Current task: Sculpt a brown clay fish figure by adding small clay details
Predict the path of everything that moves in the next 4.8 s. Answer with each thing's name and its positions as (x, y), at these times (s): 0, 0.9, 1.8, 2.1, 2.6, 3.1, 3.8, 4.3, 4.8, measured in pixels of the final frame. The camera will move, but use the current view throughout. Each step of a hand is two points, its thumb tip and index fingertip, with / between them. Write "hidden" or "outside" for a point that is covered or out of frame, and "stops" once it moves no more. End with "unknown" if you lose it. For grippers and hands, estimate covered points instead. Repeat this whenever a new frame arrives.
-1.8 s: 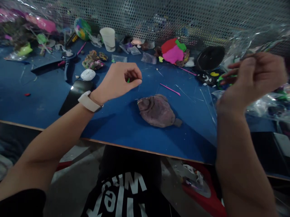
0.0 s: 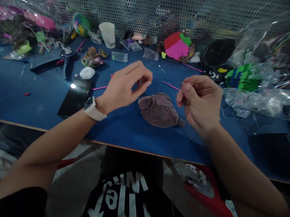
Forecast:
left hand: (150, 80)/(149, 84) (138, 91)/(139, 93) (135, 100)/(140, 102) (136, 101)/(138, 103) (134, 108)/(131, 109) (136, 109)/(127, 112) (140, 104)/(140, 105) stops
right hand: (180, 83)/(182, 86) (170, 88)/(164, 91) (154, 105)/(158, 99) (159, 102)/(160, 99) (154, 109)/(159, 108) (152, 108)/(147, 107) (147, 109)/(144, 109) (149, 109)/(141, 109) (146, 111)/(144, 114)

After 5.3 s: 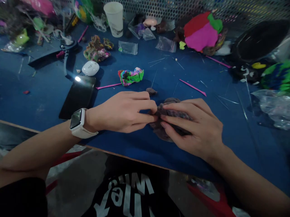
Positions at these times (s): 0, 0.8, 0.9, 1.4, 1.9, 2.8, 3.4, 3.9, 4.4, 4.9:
brown clay fish: (167, 121) (167, 121) (167, 121) (177, 127) (150, 130) (144, 131) (144, 131) (144, 131) (151, 131) (163, 130)
pink sculpting tool: (193, 87) (193, 87) (193, 86) (194, 90) (196, 93) (160, 99) (163, 104) (162, 105) (186, 102) (222, 93)
left hand: (147, 117)/(152, 123) (148, 120)/(166, 115) (149, 121)/(167, 107) (167, 119)/(164, 98) (152, 114)/(133, 123) (138, 99)/(142, 97) (140, 99)/(140, 99) (136, 100)/(137, 99) (145, 113)/(137, 115) (159, 104)/(161, 100)
right hand: (163, 119)/(161, 121) (198, 86)/(198, 84) (194, 86)/(196, 88) (196, 87)/(191, 90) (197, 90)/(193, 93) (154, 101)/(149, 101) (155, 105)/(146, 101) (152, 107)/(152, 111) (160, 117)/(163, 109) (193, 91)/(184, 104)

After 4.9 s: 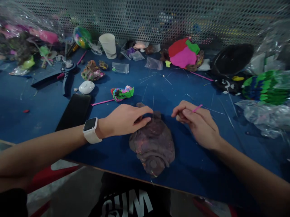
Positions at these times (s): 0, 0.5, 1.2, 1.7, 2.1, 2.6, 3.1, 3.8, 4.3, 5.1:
pink sculpting tool: (193, 112) (184, 97) (175, 108) (175, 110) (176, 108) (177, 107) (178, 106) (184, 101) (177, 100) (173, 96)
left hand: (149, 117)/(152, 113) (151, 125)/(155, 118) (148, 127)/(157, 120) stops
right hand: (176, 106)/(171, 117) (174, 93)/(168, 108) (161, 110)/(153, 116) (161, 112)/(155, 116) (163, 109)/(157, 118) (165, 108)/(162, 119) (166, 107)/(166, 120) (169, 102)/(165, 112) (165, 99)/(169, 115) (162, 96)/(166, 111)

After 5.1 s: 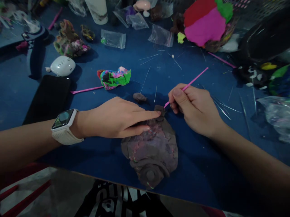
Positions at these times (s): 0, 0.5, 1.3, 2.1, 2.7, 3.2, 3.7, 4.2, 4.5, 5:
pink sculpting tool: (186, 87) (191, 87) (184, 89) (181, 89) (182, 85) (177, 89) (180, 86) (177, 89) stops
left hand: (144, 124)/(159, 115) (145, 125)/(160, 115) (145, 124)/(158, 115) (144, 125)/(160, 116) (145, 124)/(158, 115) (145, 124)/(158, 116) (145, 125)/(159, 115) (145, 124)/(160, 116) (145, 124)/(160, 115) (146, 125)/(161, 121)
right hand: (171, 86)/(171, 106) (178, 83)/(171, 104) (169, 86)/(169, 105) (166, 85)/(166, 107) (167, 81)/(166, 99) (164, 86)/(165, 106) (165, 83)/(166, 99) (162, 88)/(162, 105) (163, 86)/(162, 103) (162, 85)/(162, 101)

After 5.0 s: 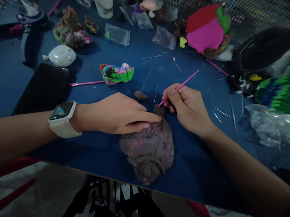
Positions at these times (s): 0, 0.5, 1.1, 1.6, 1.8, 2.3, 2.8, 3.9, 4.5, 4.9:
brown clay fish: (148, 145) (148, 145) (148, 145) (148, 145) (148, 145) (148, 145) (148, 145) (148, 145) (148, 145) (159, 140)
pink sculpting tool: (179, 88) (179, 89) (182, 86) (175, 89) (177, 88) (180, 85) (178, 89) (188, 88) (191, 96) (229, 84)
left hand: (145, 123)/(159, 120) (144, 122)/(158, 120) (145, 123)/(159, 120) (145, 122)/(158, 119) (145, 123)/(159, 120) (146, 123)/(159, 120) (145, 122)/(158, 119) (143, 122)/(157, 121) (146, 117)/(148, 115) (154, 142)/(167, 110)
right hand: (166, 85)/(162, 101) (167, 86)/(164, 102) (170, 81)/(166, 98) (162, 86)/(161, 103) (163, 85)/(162, 100) (168, 82)/(165, 98) (167, 87)/(162, 103) (175, 86)/(167, 103) (174, 96)/(169, 111) (234, 67)/(198, 98)

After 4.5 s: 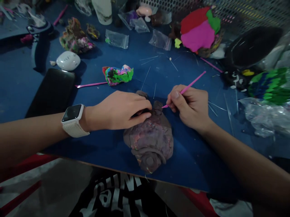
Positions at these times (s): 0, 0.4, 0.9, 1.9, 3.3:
brown clay fish: (150, 139) (159, 134) (139, 138) (147, 130) (147, 130)
pink sculpting tool: (184, 90) (215, 78) (207, 76) (200, 80) (170, 93)
small brown clay lump: (142, 94) (142, 94) hidden hidden (157, 102)
left hand: (146, 113)/(149, 111) (155, 134)/(166, 105) (147, 126)/(159, 125) (140, 96)/(145, 99) (167, 109)/(156, 102)
right hand: (170, 91)/(167, 106) (220, 63)/(193, 93) (208, 62)/(189, 89) (199, 72)/(178, 91) (151, 110)/(152, 107)

